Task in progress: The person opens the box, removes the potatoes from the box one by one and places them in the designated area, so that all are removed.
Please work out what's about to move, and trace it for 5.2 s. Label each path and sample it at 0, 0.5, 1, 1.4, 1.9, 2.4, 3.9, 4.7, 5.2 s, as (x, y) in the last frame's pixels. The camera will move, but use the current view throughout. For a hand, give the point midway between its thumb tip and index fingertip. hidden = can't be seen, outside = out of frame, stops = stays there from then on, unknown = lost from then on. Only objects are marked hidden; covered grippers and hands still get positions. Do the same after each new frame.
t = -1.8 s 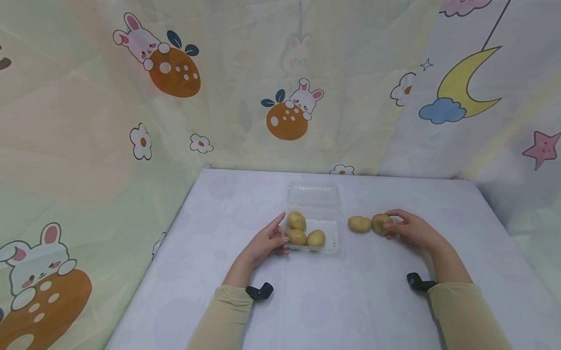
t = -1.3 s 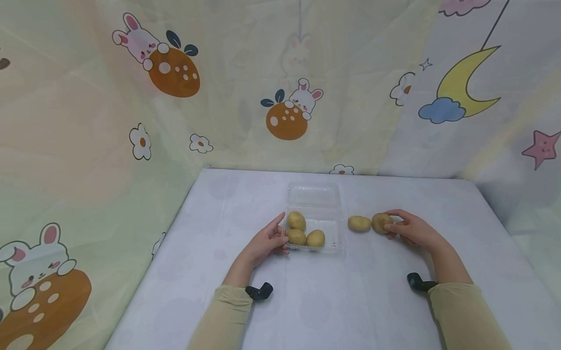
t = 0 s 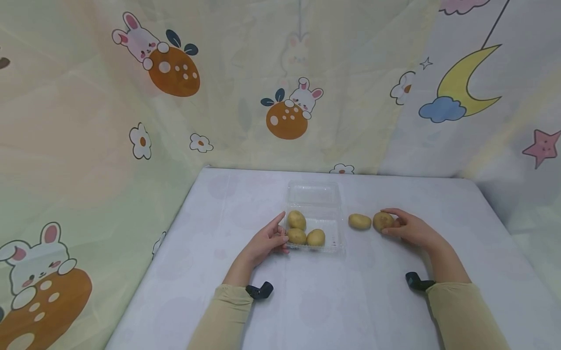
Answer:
right hand: (385, 222) (384, 223) (384, 222) (385, 222) (388, 218) (381, 212) (330, 224) (323, 234) (320, 229)

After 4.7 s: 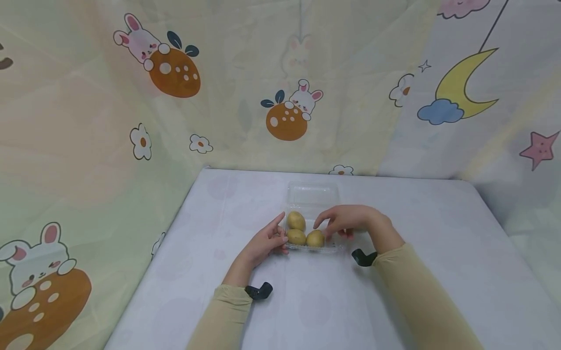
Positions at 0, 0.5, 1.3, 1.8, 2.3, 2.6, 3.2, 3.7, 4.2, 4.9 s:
yellow oval potato: (316, 239) (315, 237) (315, 235) (314, 235) (315, 235) (315, 235) (316, 237) (317, 236) (318, 231) (330, 223)
right hand: (322, 234) (320, 230) (316, 233) (313, 234) (314, 235) (315, 236) (315, 237) (316, 237) (317, 231) (331, 222)

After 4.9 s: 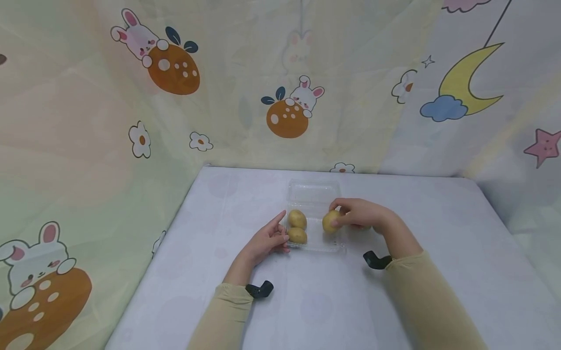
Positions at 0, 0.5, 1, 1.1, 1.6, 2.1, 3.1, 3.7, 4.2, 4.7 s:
yellow oval potato: (331, 222) (346, 225) (357, 232) (359, 233) (364, 240) stops
right hand: (333, 221) (348, 224) (360, 230) (362, 231) (369, 237) stops

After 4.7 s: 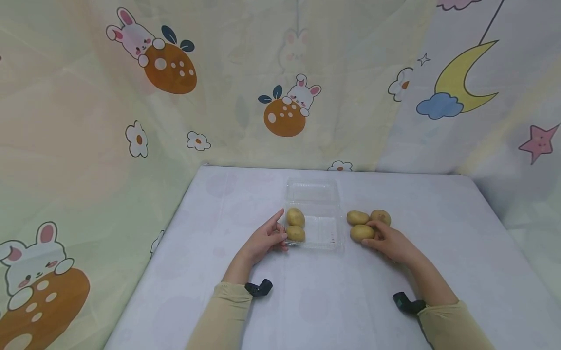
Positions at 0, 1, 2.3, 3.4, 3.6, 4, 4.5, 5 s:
right hand: (367, 234) (369, 234) (356, 220) (313, 210) (306, 213) stops

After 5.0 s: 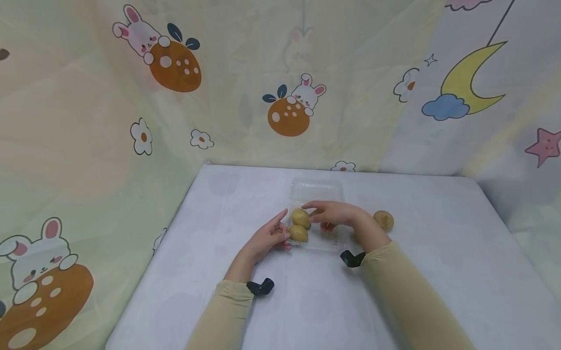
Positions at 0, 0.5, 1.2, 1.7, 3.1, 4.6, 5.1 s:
yellow oval potato: (301, 218) (300, 218) (300, 219) (300, 219) (302, 219) (317, 213) (322, 228)
right hand: (308, 216) (306, 218) (304, 218) (304, 219) (304, 220) (318, 213) (322, 226)

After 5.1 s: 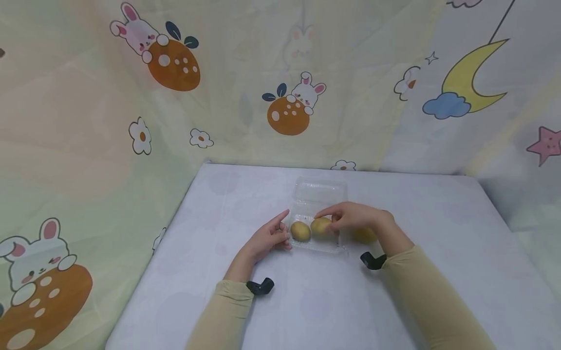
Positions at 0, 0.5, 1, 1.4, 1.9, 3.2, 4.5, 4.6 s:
yellow oval potato: (322, 227) (321, 232) (321, 233) (320, 229) (319, 220) (362, 218) (394, 239) (394, 239)
right hand: (322, 225) (320, 232) (320, 232) (320, 229) (320, 220) (364, 217) (400, 236) (399, 237)

